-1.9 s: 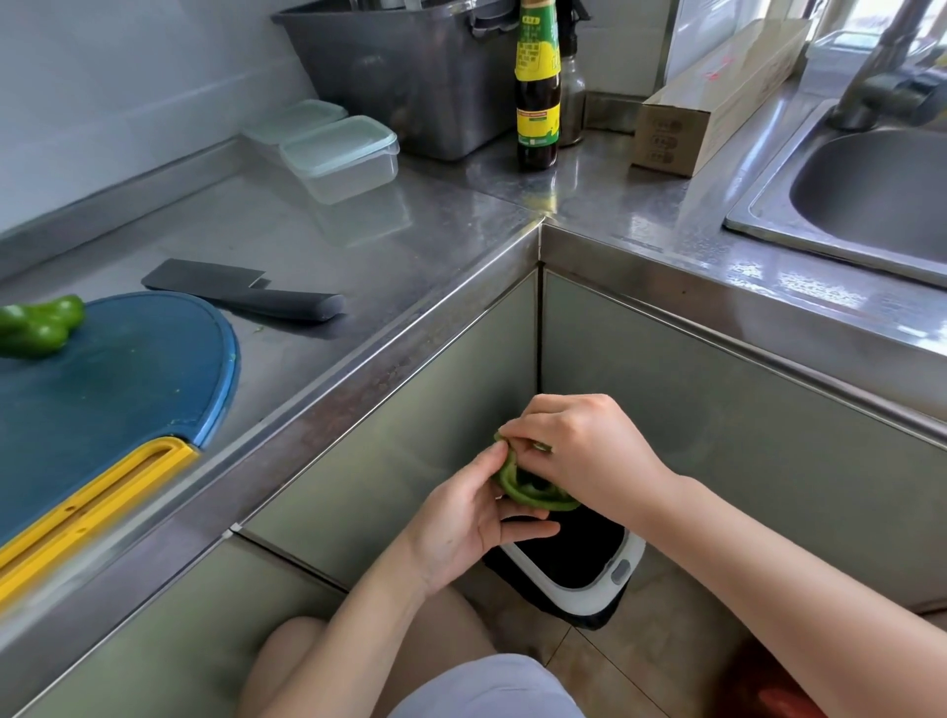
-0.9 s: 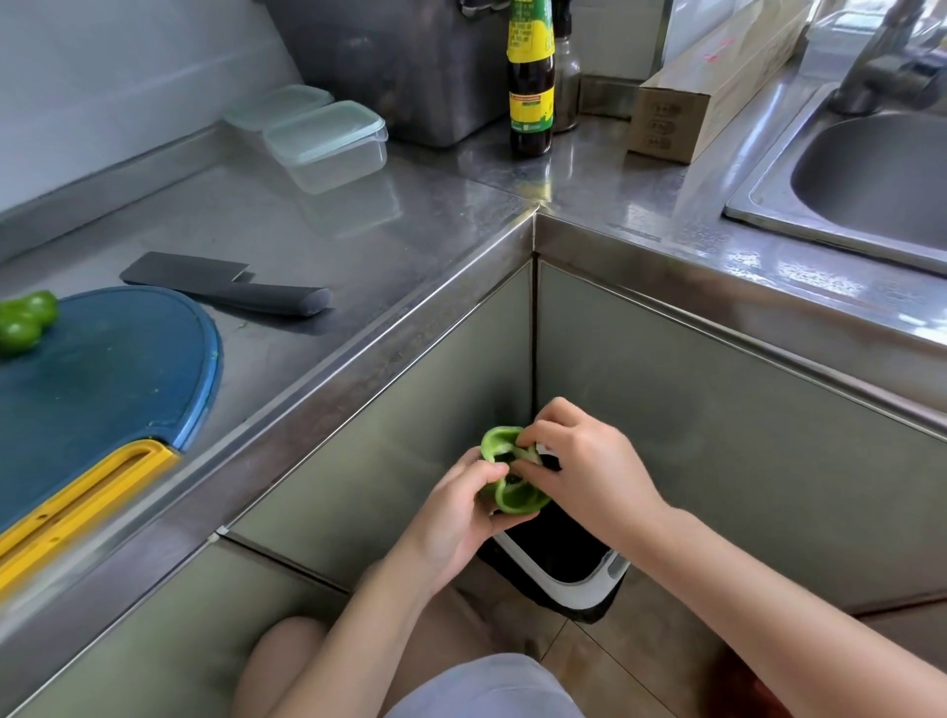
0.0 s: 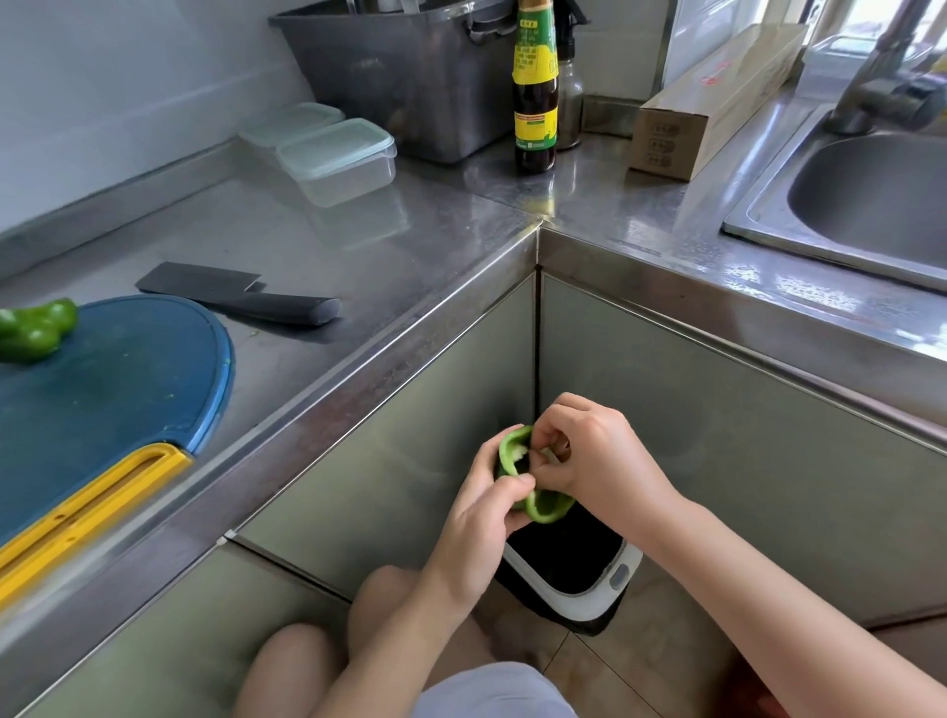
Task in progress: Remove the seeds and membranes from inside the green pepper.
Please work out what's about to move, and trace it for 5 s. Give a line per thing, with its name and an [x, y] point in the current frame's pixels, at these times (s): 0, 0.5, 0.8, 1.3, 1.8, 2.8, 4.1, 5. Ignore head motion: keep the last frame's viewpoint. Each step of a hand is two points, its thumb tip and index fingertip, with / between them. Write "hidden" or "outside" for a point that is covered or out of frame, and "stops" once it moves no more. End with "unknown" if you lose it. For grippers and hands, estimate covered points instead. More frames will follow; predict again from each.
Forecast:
green pepper half: [530, 477] [533, 458] [531, 463] [524, 478] [522, 469] [518, 492] [501, 468] [514, 468]
left hand: [527, 486]/[539, 438] [539, 454]/[526, 401] [535, 464]/[528, 406] [530, 479]/[524, 426] [518, 477]/[528, 424] [507, 490]/[543, 465] [489, 483]/[513, 431] [511, 490]/[528, 429]
right hand: [534, 461]/[536, 451] [540, 443]/[532, 421] [551, 477]/[547, 457] [522, 473]/[526, 454] [529, 471]/[548, 468] [510, 480]/[515, 465] [585, 454]/[563, 447] [538, 473]/[537, 479]

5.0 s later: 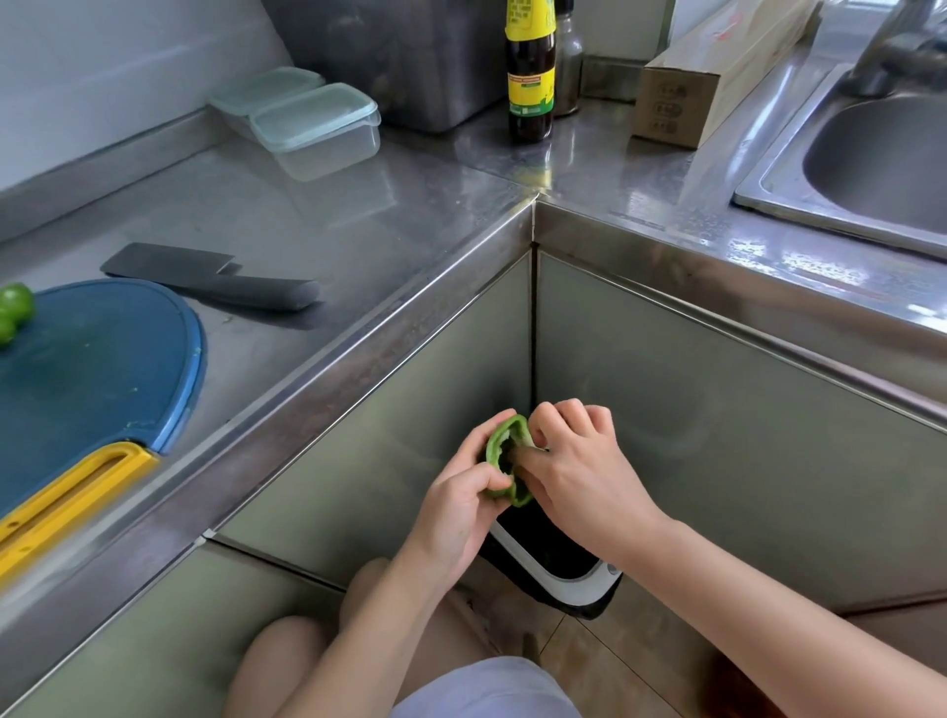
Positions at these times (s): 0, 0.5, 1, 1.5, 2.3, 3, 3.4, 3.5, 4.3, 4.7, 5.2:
green pepper half: [509, 459] [504, 450] [503, 447] [520, 419] [480, 385] [465, 398] [424, 411] [411, 417] outside outside outside
left hand: [506, 484]/[524, 418] [496, 480]/[523, 406] [484, 482]/[520, 405] [493, 456]/[541, 378] [466, 388]/[488, 350] [468, 415]/[477, 367] [431, 409]/[441, 368] [419, 416]/[428, 373] outside outside [15, 294]/outside
right hand: [535, 464]/[533, 470] [516, 470]/[507, 469] [510, 489]/[489, 472] [482, 475]/[509, 458] [567, 462]/[550, 460] [567, 426]/[566, 437] [573, 443]/[552, 438] [557, 443]/[553, 448] [80, 311]/[101, 287] [105, 330]/[106, 321] [109, 312]/[121, 323]

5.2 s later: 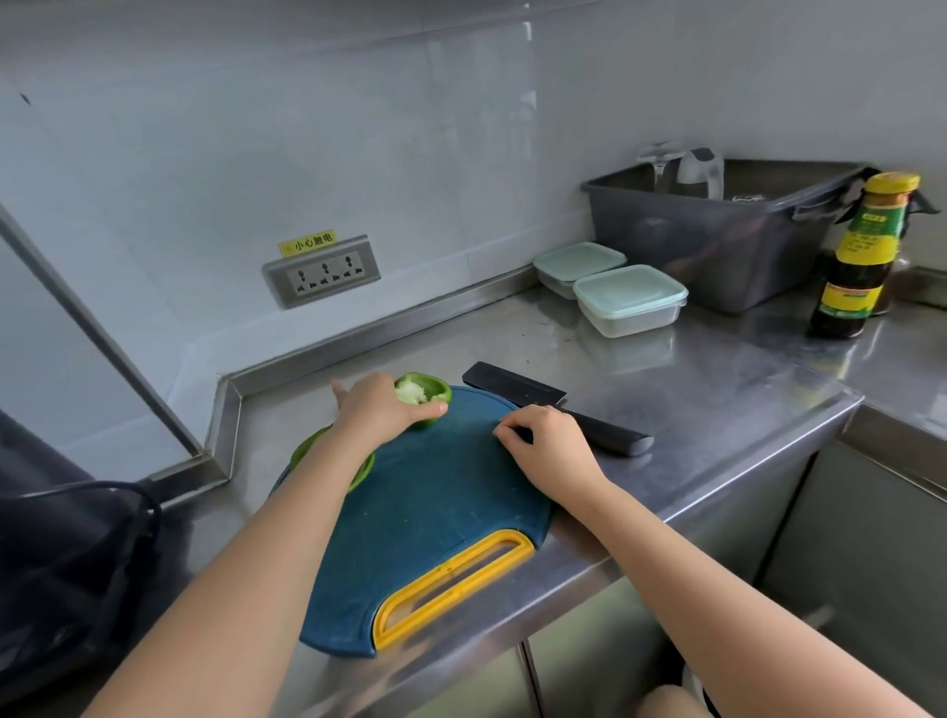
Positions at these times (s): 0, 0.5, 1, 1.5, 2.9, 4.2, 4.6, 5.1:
green pepper half: [422, 395] [538, 446] [788, 549] [893, 660] [795, 682] [806, 682] [794, 693] [756, 685]
left hand: [446, 398]/[399, 391] [554, 491]/[526, 412] [845, 576]/[777, 510] outside/[897, 604] [799, 662]/[800, 643] [817, 626]/[854, 673] [800, 631]/[822, 686] [759, 636]/[772, 673]
right hand: [501, 424]/[497, 431] [558, 438]/[553, 386] [777, 557]/[764, 467] [893, 641]/[932, 649] [834, 660]/[860, 704] [826, 701]/[817, 685] [810, 706]/[805, 691] [820, 687]/outside

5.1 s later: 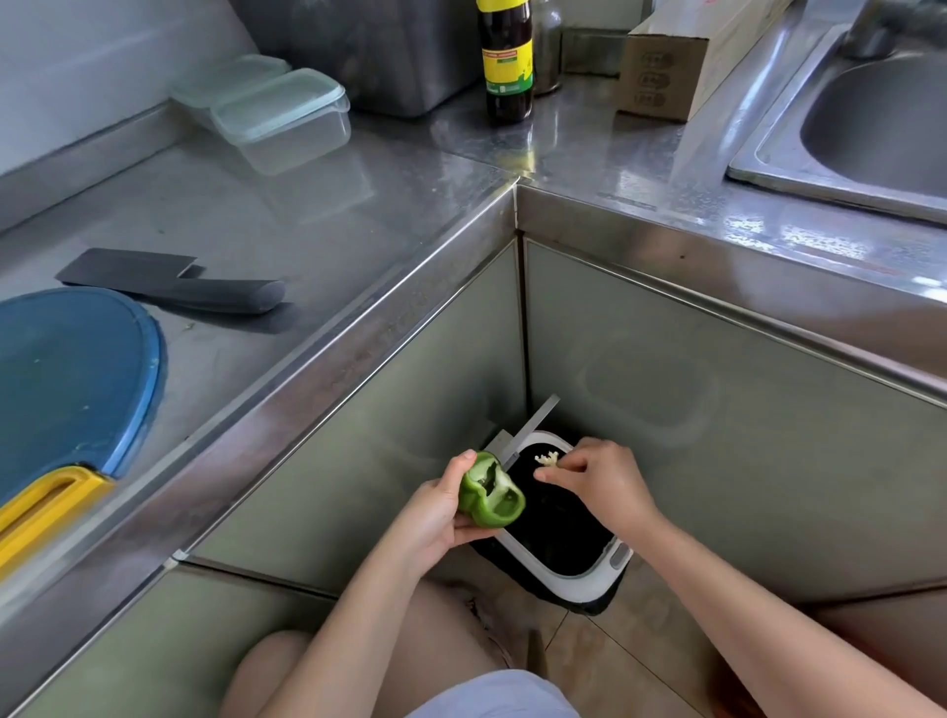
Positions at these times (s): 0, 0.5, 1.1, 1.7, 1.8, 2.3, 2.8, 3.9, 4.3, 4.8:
green pepper half: [490, 491] [506, 486] [520, 474] [522, 484] [511, 479] [524, 498] [518, 506] [509, 522] stops
left hand: [478, 451]/[497, 476] [501, 461]/[516, 462] [525, 459]/[520, 432] [524, 452]/[531, 451] [504, 442]/[525, 461] [514, 447]/[530, 486] [516, 460]/[523, 505] [504, 469]/[511, 512] [506, 461]/[519, 507] [507, 476]/[512, 515]
right hand: [535, 471]/[558, 486] [516, 461]/[532, 463] [536, 441]/[535, 455] [552, 451]/[532, 428] [536, 462]/[520, 448] [583, 476]/[572, 482] [528, 479]/[528, 477] [533, 507]/[524, 494] [558, 515]/[544, 504] [527, 466]/[528, 477]

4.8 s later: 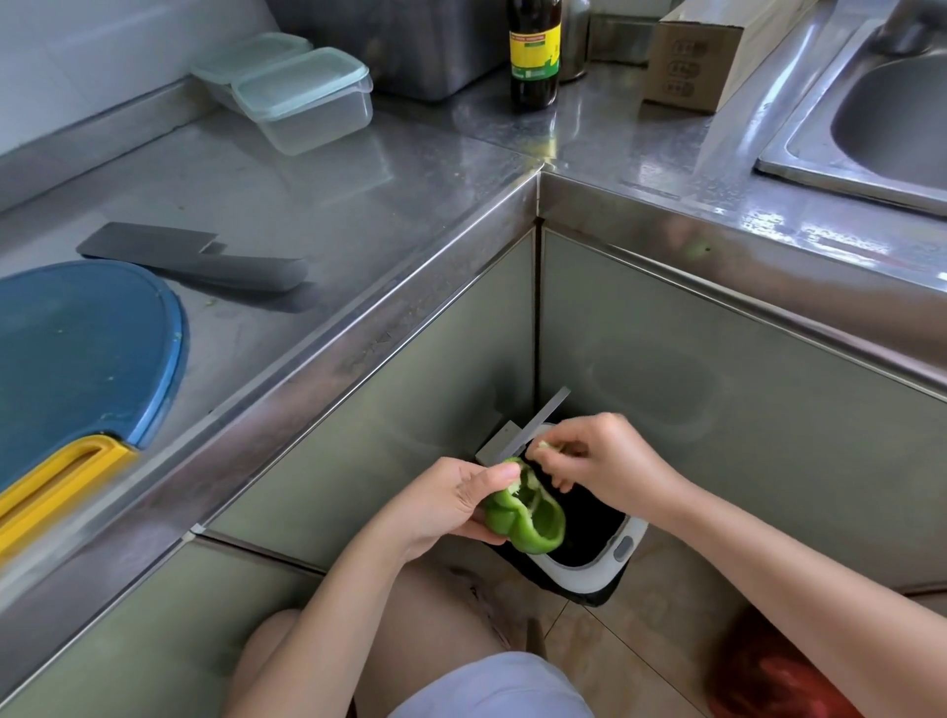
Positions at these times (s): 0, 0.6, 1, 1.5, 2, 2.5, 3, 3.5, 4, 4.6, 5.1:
green pepper half: [524, 508] [515, 477] [525, 468] [522, 479] [518, 473] [513, 468] [499, 465] [509, 463] [517, 464] [506, 463] [524, 441]
left hand: [522, 463]/[524, 502] [497, 466]/[516, 458] [523, 472]/[525, 432] [520, 432]/[546, 448] [529, 441]/[555, 448] [521, 450]/[529, 436] [498, 435]/[519, 436] [506, 431]/[531, 429] [509, 431]/[535, 430] [538, 473]/[520, 415] [567, 475]/[534, 404]
right hand: [540, 455]/[540, 465] [565, 439]/[563, 439] [546, 478]/[531, 454] [517, 485]/[523, 494] [527, 471]/[512, 486] [539, 434]/[529, 429] [555, 446]/[561, 439] [523, 457]/[530, 472] [527, 445]/[523, 457] [575, 449]/[561, 444] [576, 437]/[580, 447]

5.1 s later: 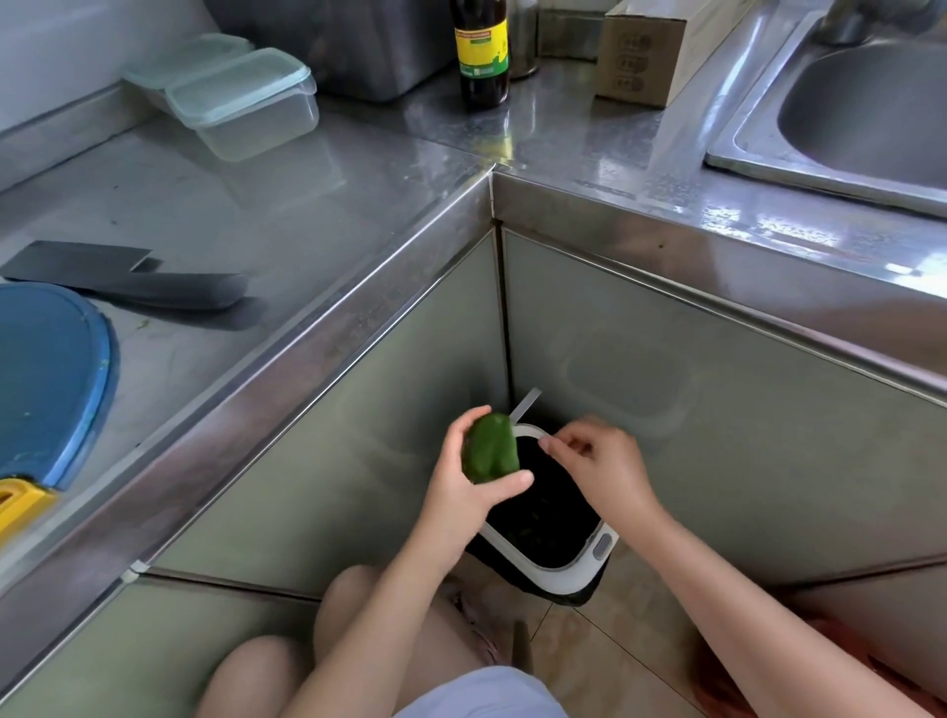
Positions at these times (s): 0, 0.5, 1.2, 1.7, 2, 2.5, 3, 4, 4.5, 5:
green pepper half: [490, 449] [491, 454] [490, 440] [486, 441] [488, 436] [482, 436] [457, 428] [479, 461] [499, 476] [506, 493]
left hand: [535, 482]/[499, 410] [485, 442]/[509, 402] [461, 417]/[493, 398] [457, 420]/[474, 429] [452, 404]/[487, 396] [480, 418]/[495, 386] [452, 384]/[461, 380] [440, 397]/[511, 421] [486, 421]/[542, 447] [495, 433]/[539, 449]
right hand: [545, 440]/[549, 451] [483, 455]/[481, 443] [472, 437]/[460, 433] [476, 446]/[466, 442] [477, 451]/[467, 445] [465, 467]/[456, 450] [474, 466]/[468, 441] [525, 420]/[527, 403] [499, 433]/[496, 423] [501, 423]/[504, 440]

